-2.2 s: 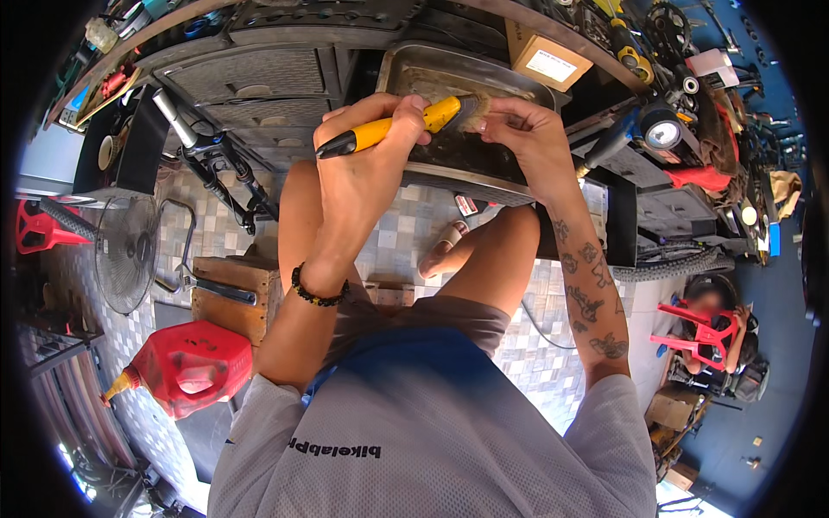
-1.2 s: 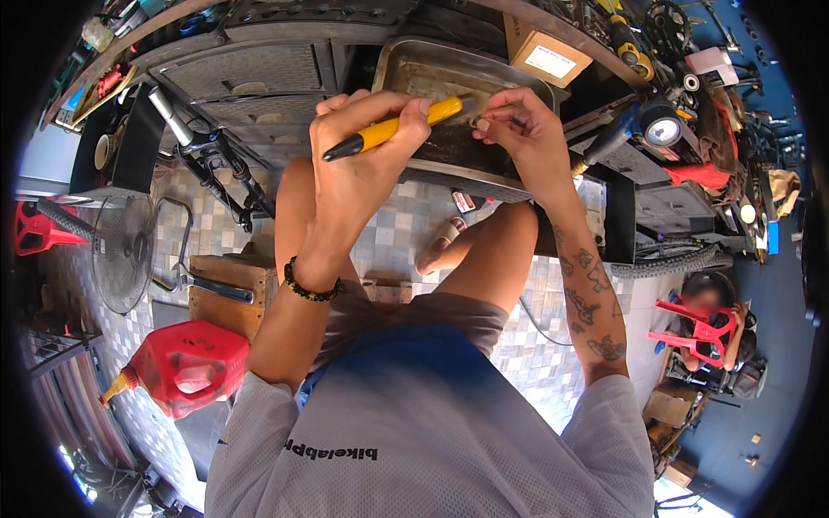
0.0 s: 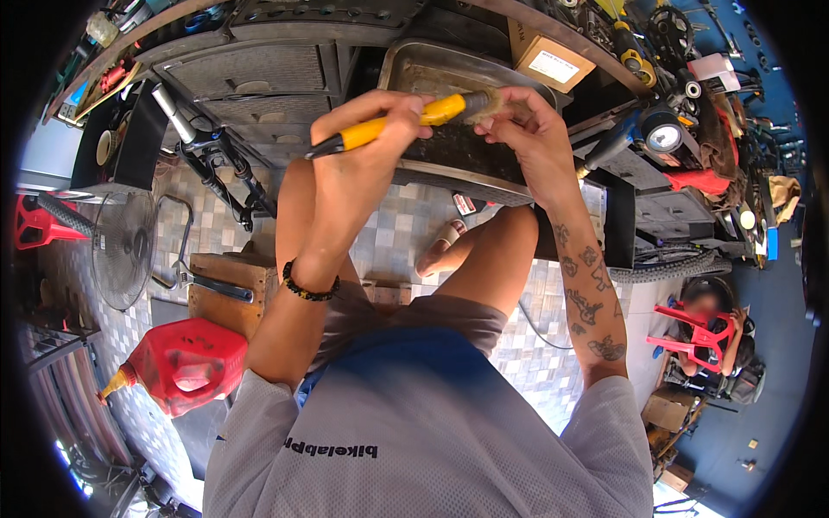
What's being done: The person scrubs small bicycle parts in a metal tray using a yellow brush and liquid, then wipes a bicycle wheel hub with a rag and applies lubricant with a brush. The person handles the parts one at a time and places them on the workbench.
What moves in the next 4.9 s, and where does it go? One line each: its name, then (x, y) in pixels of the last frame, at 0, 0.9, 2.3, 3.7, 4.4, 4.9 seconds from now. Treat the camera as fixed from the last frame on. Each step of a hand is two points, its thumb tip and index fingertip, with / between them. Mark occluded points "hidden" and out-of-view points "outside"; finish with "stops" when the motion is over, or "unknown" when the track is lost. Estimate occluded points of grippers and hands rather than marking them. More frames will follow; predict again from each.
yellow-handled brush: (404, 122) (406, 143) (428, 148) (422, 145) stops
left hand: (416, 108)/(421, 113) (433, 127)/(428, 127) (445, 141)/(439, 132) (438, 133)/(433, 123) (437, 141)/(433, 131) (434, 137)/(433, 123)
right hand: (489, 118)/(492, 96) (494, 131)/(491, 114) (502, 119)/(490, 104) (495, 117)/(487, 107) (498, 110)/(486, 113) (500, 110)/(487, 115)

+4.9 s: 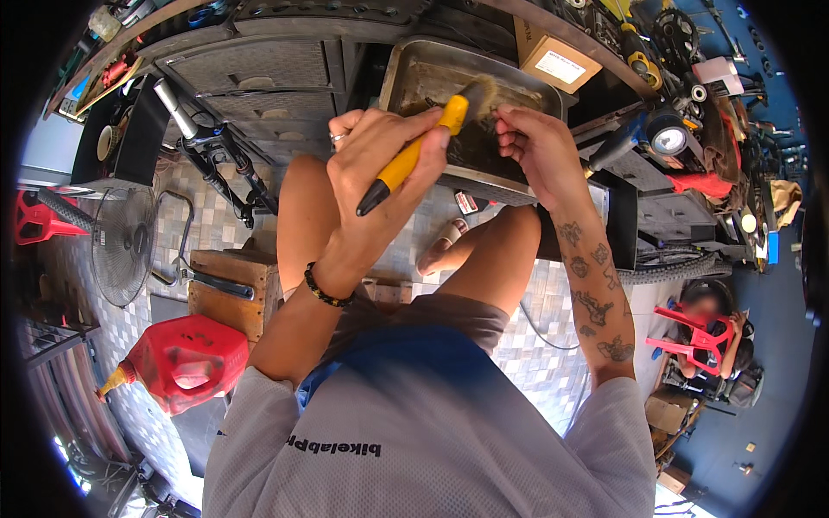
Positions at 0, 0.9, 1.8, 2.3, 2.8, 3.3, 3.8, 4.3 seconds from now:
yellow-handled brush: (426, 144) (432, 134) (413, 129) (400, 146) (403, 146) (374, 150) (375, 133) (404, 136)
small metal ring part: (495, 113) (507, 112) (494, 110) (499, 143) hidden hidden hidden hidden
left hand: (440, 135)/(439, 121) (449, 131)/(444, 117) (436, 121)/(432, 107) (414, 140)/(411, 129) (415, 147)/(404, 134) (373, 143)/(369, 143) (398, 118)/(378, 126) (421, 128)/(422, 102)
right hand: (505, 109)/(492, 113) (505, 113)/(504, 91) (496, 115)/(498, 107) (499, 146)/(502, 136) outside (412, 17)/(422, 15) (431, 110)/(438, 103) (457, 117)/(460, 101)

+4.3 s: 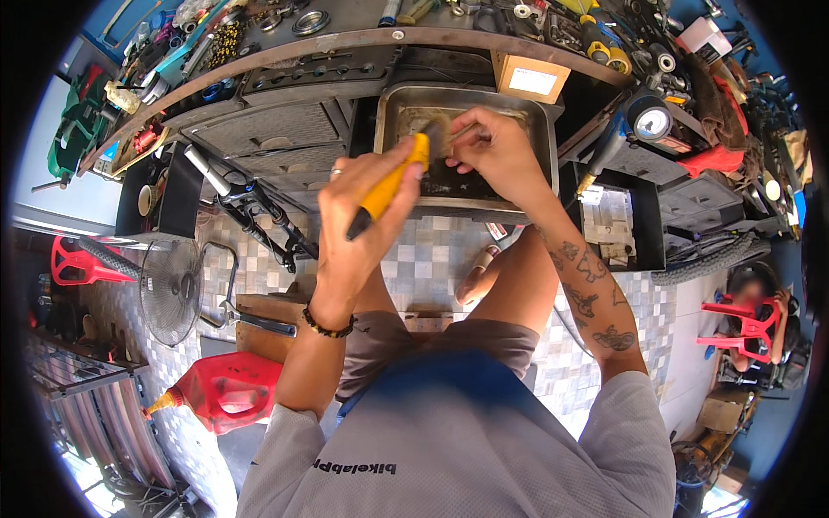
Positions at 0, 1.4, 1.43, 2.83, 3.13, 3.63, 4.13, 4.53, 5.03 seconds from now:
yellow-handled brush: (396, 179) (421, 183) (427, 180) (411, 170) (422, 178) (422, 170) (434, 177) (431, 178) (426, 173)
small metal ring part: (447, 153) (473, 162) (474, 162) (471, 137) (478, 135) (477, 146) (483, 139) stops
left hand: (410, 170)/(406, 146) (443, 178)/(447, 154) (441, 178)/(445, 154) (426, 160)/(423, 137) (436, 169)/(436, 143) (441, 162)/(437, 141) (445, 169)/(445, 145) (450, 173)/(448, 147) (440, 163)/(434, 141)
right hand: (451, 151)/(451, 135) (474, 152)/(485, 144) (476, 151)/(484, 143) (481, 137)/(470, 130) (480, 136)/(475, 128) (478, 142)/(476, 136) (485, 138)/(482, 130) stops

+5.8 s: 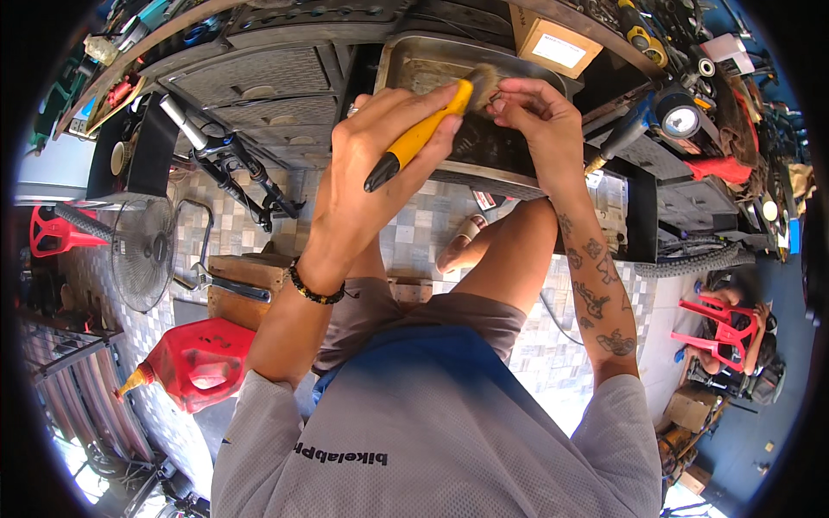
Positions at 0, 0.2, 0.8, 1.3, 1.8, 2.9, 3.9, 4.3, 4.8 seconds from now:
yellow-handled brush: (429, 128) (423, 133) (397, 132) (417, 125) (407, 126) (423, 123) (444, 137) (423, 127) (436, 136)
left hand: (450, 132)/(456, 97) (452, 132)/(462, 100) (422, 124)/(425, 97) (443, 123)/(456, 92) (433, 121)/(441, 93) (440, 118)/(443, 89) (451, 136)/(461, 100) (452, 129)/(457, 92) (450, 135)/(460, 99)

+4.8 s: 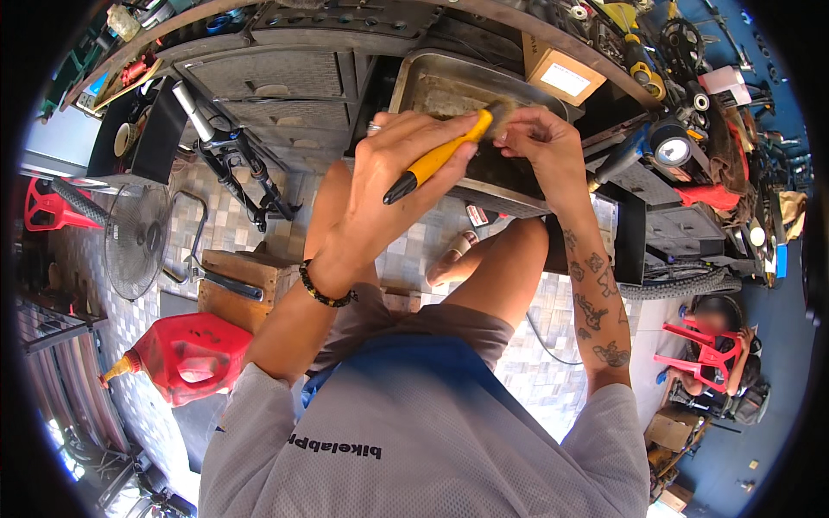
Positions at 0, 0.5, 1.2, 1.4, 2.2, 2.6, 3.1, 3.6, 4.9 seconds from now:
yellow-handled brush: (447, 152) (439, 155) (400, 152) (396, 152) (387, 140) (394, 152) stops
left hand: (461, 151)/(473, 119) (454, 154)/(457, 130) (395, 146)/(382, 124) (388, 146)/(377, 132) (345, 127)/(336, 122) (259, 183)/(270, 182) (269, 191)/(276, 191) (277, 193)/(284, 195) (282, 200)/(289, 203)
right hand: (502, 132)/(502, 117) (507, 131)/(506, 115) outside outside (519, 142)/(523, 131) (523, 155)/(529, 141) (514, 163)/(518, 148) (513, 165)/(516, 149) (509, 169)/(512, 155)

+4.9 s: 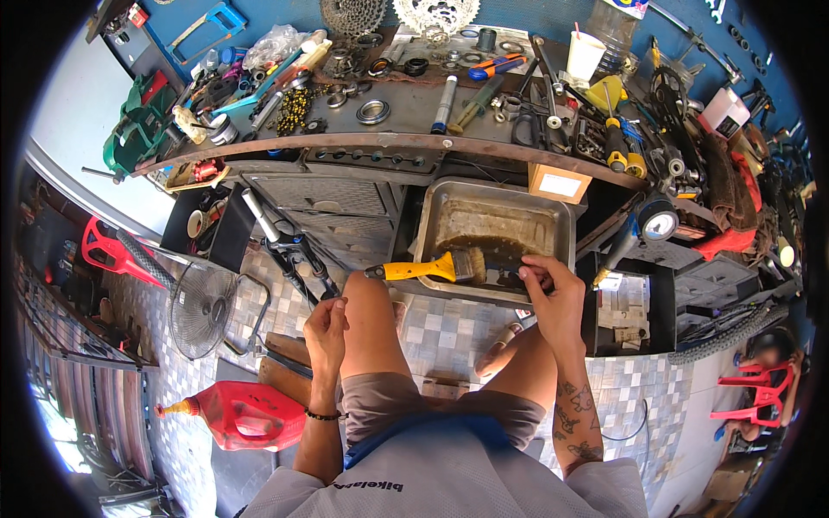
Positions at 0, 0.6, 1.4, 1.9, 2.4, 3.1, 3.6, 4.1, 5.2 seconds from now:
yellow-handled brush: (426, 269) (426, 269) (426, 269) (455, 254) (445, 266) (455, 278) (463, 278) (460, 274) (476, 265)
silver axle with blue end: (444, 104) (444, 104) (454, 99) (447, 67) (528, 253) (532, 255) (539, 261) (543, 263) (544, 268)
left hand: (339, 301)/(345, 303) (339, 304)/(346, 305) (385, 258)/(370, 250) (456, 230)/(435, 223) (458, 266)/(454, 256) (470, 283)/(467, 264) (472, 280)/(468, 259) (470, 278)/(467, 260) (493, 261)/(486, 246)
right hand: (524, 271)/(526, 258) (524, 273)/(528, 260) (447, 83)/(477, 73) (429, 55)/(449, 46) (519, 253)/(523, 246) (524, 248)/(527, 267) (521, 244)/(520, 249) (527, 244)/(520, 247) (525, 248)/(524, 257)

